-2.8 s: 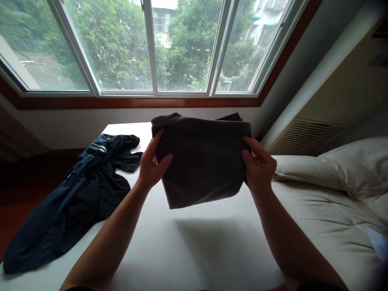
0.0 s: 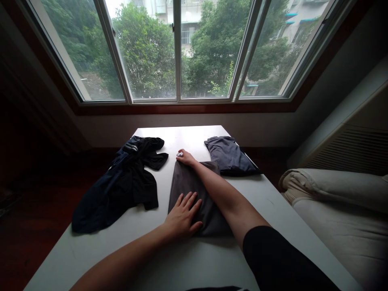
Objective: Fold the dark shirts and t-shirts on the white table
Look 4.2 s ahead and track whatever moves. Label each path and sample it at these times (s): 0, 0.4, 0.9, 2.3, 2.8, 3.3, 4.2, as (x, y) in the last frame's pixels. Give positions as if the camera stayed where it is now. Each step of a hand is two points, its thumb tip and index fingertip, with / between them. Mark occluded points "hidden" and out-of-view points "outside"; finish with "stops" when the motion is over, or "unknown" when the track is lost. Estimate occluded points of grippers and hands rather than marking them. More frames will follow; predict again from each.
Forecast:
folded grey t-shirt: (199, 194) (202, 196) (200, 194) (222, 177) (233, 149) (233, 149) (239, 148)
right hand: (178, 159)/(178, 155) (183, 169)/(180, 162) (228, 181)/(229, 187) (236, 170)/(233, 160) unknown

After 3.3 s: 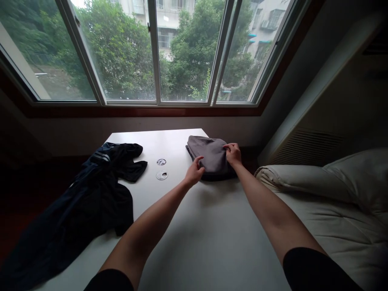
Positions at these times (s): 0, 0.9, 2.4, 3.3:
black polo shirt with striped cuffs: (107, 194) (105, 195) (162, 216) (168, 213)
left hand: (204, 170)/(203, 159) (133, 168)/(129, 164) (121, 185)/(123, 185) (129, 188)/(128, 186)
right hand: (228, 150)/(223, 148) (211, 163)/(210, 161) (207, 158)/(206, 154) (202, 164)/(199, 164)

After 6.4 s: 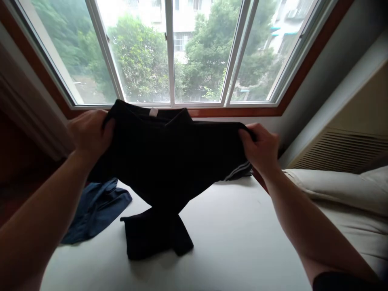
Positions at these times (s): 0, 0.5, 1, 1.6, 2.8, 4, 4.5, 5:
black polo shirt with striped cuffs: (170, 166) (173, 176) (176, 184) (179, 217) (174, 209) (170, 204) (170, 202) (164, 203)

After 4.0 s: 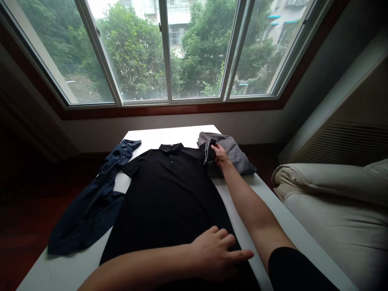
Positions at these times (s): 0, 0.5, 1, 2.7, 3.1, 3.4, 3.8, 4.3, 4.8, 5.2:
black polo shirt with striped cuffs: (170, 206) (169, 206) (163, 208) (162, 214) (162, 214) (162, 213) (164, 214) (164, 211) (167, 209) (169, 208)
left hand: (241, 278)/(251, 254) (228, 269)/(232, 260) (200, 269)/(211, 270) (135, 165)/(131, 165) (130, 155)/(127, 155) (148, 149)/(148, 147) (164, 164)/(166, 160) (159, 161)/(163, 159) (160, 158)/(161, 152) (162, 157)/(162, 156)
right hand: (210, 145)/(212, 145) (207, 147)/(209, 147) (186, 146)/(187, 145) (175, 161)/(176, 157) (175, 161)/(176, 157) (175, 161)/(176, 157) (176, 160)/(176, 158) (170, 166)/(169, 157) (181, 162)/(178, 160) (177, 167)/(171, 167)

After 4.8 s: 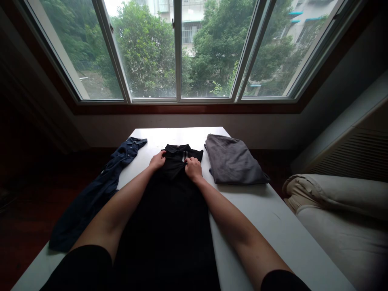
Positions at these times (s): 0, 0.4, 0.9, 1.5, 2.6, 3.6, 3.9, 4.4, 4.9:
black polo shirt with striped cuffs: (170, 213) (171, 213) (173, 212) (173, 210) (170, 211) (170, 212) (173, 213) (169, 214) (172, 221)
left hand: (165, 159)/(166, 153) (167, 158)/(167, 157) (163, 154)/(160, 155) (159, 151)/(160, 154) (159, 161)/(157, 166) (171, 163)/(169, 157) (170, 160)/(167, 154) (158, 172)/(161, 167) (149, 222)/(153, 205)
right hand: (187, 165)/(184, 162) (182, 169)/(176, 169) (184, 164)/(180, 166) (179, 168)/(179, 166) (179, 167)/(177, 166) (178, 169)/(179, 170) (179, 167)/(180, 169) (174, 172)/(173, 163) (178, 168)/(176, 162)

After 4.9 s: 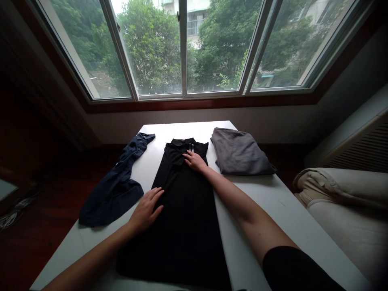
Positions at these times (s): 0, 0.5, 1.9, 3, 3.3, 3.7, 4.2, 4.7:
black polo shirt with striped cuffs: (182, 206) (180, 205) (180, 216) (184, 214) (182, 212) (188, 212) (189, 208) (186, 205)
left hand: (161, 205)/(165, 191) (133, 247)/(132, 247) (128, 277)/(123, 282) (133, 279)/(128, 279) (131, 270)/(126, 272) (168, 285)/(181, 258) (156, 232)/(161, 216) (156, 230)/(163, 228)
right hand: (186, 160)/(183, 155) (196, 190)/(191, 188) (175, 189)/(171, 179) (179, 145)/(177, 145) (170, 140)/(167, 141) (192, 147)/(191, 148) (194, 150)/(195, 145) (177, 149)/(179, 145)

